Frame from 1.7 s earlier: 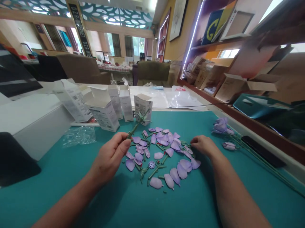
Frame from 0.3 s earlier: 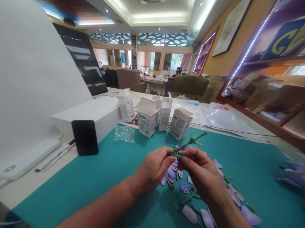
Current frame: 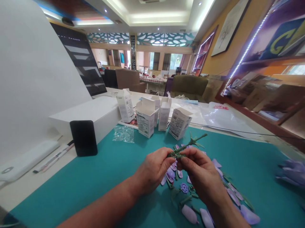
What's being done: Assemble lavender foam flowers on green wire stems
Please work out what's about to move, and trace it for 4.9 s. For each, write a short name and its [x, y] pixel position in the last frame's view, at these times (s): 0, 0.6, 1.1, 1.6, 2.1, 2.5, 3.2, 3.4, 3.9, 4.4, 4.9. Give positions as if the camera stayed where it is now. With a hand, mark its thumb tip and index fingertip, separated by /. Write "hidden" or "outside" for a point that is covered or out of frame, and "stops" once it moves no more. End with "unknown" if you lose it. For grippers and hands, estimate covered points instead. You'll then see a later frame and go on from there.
long green branching flower stem: [179, 151] [179, 152] [178, 151] [177, 151] [174, 150] [179, 153] [176, 152] [172, 152] [169, 150] [180, 162] [172, 153]
left hand: [174, 158]/[176, 160] [174, 160]/[175, 162] [173, 158]/[175, 160] [175, 159]/[174, 162] [171, 158]/[172, 158] [174, 161]/[174, 160] [173, 159]/[167, 162] [173, 159]/[168, 164] [172, 158]/[170, 160] [180, 171]/[174, 172] [173, 160]/[167, 163]
right hand: [181, 158]/[181, 156] [179, 160]/[180, 158] [179, 159]/[177, 157] [181, 158]/[180, 159] [188, 155]/[182, 152] [220, 159]/[217, 161] [234, 182]/[231, 182] [235, 185]/[231, 187] [226, 175]/[225, 175] [182, 167]/[178, 165] [199, 174]/[195, 176]

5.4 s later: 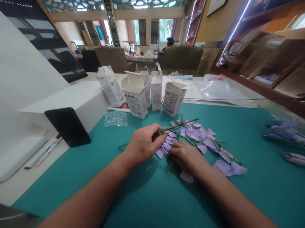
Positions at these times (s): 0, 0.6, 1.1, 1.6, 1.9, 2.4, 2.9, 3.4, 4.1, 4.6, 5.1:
long green branching flower stem: [166, 130] [166, 128] [161, 124] [164, 127] [165, 127] [166, 127] [166, 125] [163, 125] [164, 127] [162, 129] [172, 138]
small green connector piece: [184, 153] [179, 149] [168, 130] [167, 131] [167, 130] [166, 131] [165, 130] hidden hidden hidden hidden
left hand: [165, 136]/[160, 140] [166, 135]/[163, 139] [161, 131]/[160, 134] [162, 133]/[162, 136] [164, 133]/[161, 137] [163, 133]/[161, 138] [163, 133]/[162, 136] [163, 132]/[160, 135] [163, 134]/[158, 141] [166, 135]/[160, 141] [174, 145]/[165, 152]
right hand: [172, 155]/[171, 159] [175, 150]/[174, 153] [171, 126]/[173, 124] [168, 128]/[168, 129] [168, 128]/[169, 131] [166, 130]/[166, 133] [167, 129]/[167, 131] [191, 125]/[188, 127] [218, 144]/[216, 146] [215, 137]/[213, 139] [175, 148]/[173, 146]

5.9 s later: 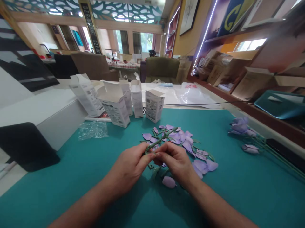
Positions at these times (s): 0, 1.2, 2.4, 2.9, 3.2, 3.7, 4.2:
long green branching flower stem: [153, 145] [139, 136] [149, 142] [151, 144] [151, 145] [147, 144] [149, 143]
left hand: [154, 153]/[148, 162] [141, 142]/[136, 149] [148, 149]/[145, 154] [148, 150]/[146, 155] [148, 151]/[148, 155] [148, 150]/[147, 156] [148, 150]/[145, 157]
right hand: [154, 154]/[158, 158] [162, 134]/[160, 134] [155, 146]/[155, 153] [154, 151]/[153, 156] [153, 152]/[154, 159] [152, 149]/[152, 153] [152, 150]/[151, 149]

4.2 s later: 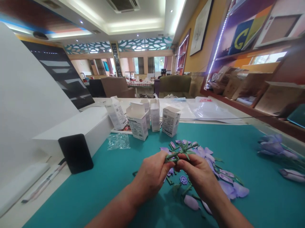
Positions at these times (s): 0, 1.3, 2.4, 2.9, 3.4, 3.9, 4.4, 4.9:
long green branching flower stem: [173, 155] [166, 150] [174, 158] [173, 156] [170, 150] [169, 150] [164, 147] [160, 146]
short green stalk: hidden hidden hidden hidden [217, 158] [220, 154] [178, 157] [170, 154]
left hand: [172, 161]/[169, 168] [162, 155]/[167, 148] [171, 162]/[172, 162] [170, 159]/[169, 160] [167, 154]/[165, 155] [165, 154]/[164, 154] [161, 153]/[165, 147] [164, 156]/[160, 143]
right hand: [175, 162]/[174, 161] [181, 155]/[179, 151] [174, 164]/[171, 155] [177, 162]/[173, 154] [220, 160]/[217, 157] [226, 158]/[226, 160] [185, 159]/[183, 158] [177, 160]/[176, 161]

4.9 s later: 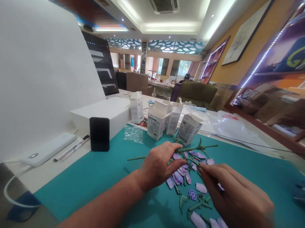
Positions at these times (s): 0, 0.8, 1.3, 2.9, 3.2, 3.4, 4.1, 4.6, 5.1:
green leaf sprig: hidden hidden hidden hidden hidden [220, 169] [187, 161] stops
left hand: [188, 163]/[183, 148] [185, 160]/[183, 151] [181, 152]/[181, 147] [179, 153]/[178, 160] [178, 151]/[179, 159] [179, 151]/[179, 157] [178, 152]/[178, 159] stops
right hand: [203, 171]/[200, 171] [202, 170]/[197, 173] [256, 176]/[251, 176] unknown

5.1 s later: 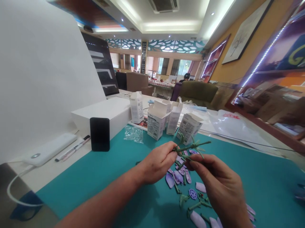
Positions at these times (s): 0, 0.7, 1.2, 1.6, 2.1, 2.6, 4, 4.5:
long green branching flower stem: [182, 150] [179, 152] [180, 153] [176, 148] [182, 160] [180, 164] [176, 165] [169, 170]
left hand: [177, 152]/[176, 159] [177, 159]/[177, 159] [176, 160]/[176, 162] [172, 154]/[171, 155] [181, 165]/[180, 165] [178, 167]/[179, 167] [174, 169]/[177, 163] [166, 174]/[163, 170]
right hand: [190, 163]/[190, 158] [188, 163]/[188, 159] [188, 163]/[188, 160] [200, 155]/[196, 152] [202, 168]/[199, 166] [200, 171]/[197, 171] [204, 168]/[201, 173] [191, 176]/[190, 178]

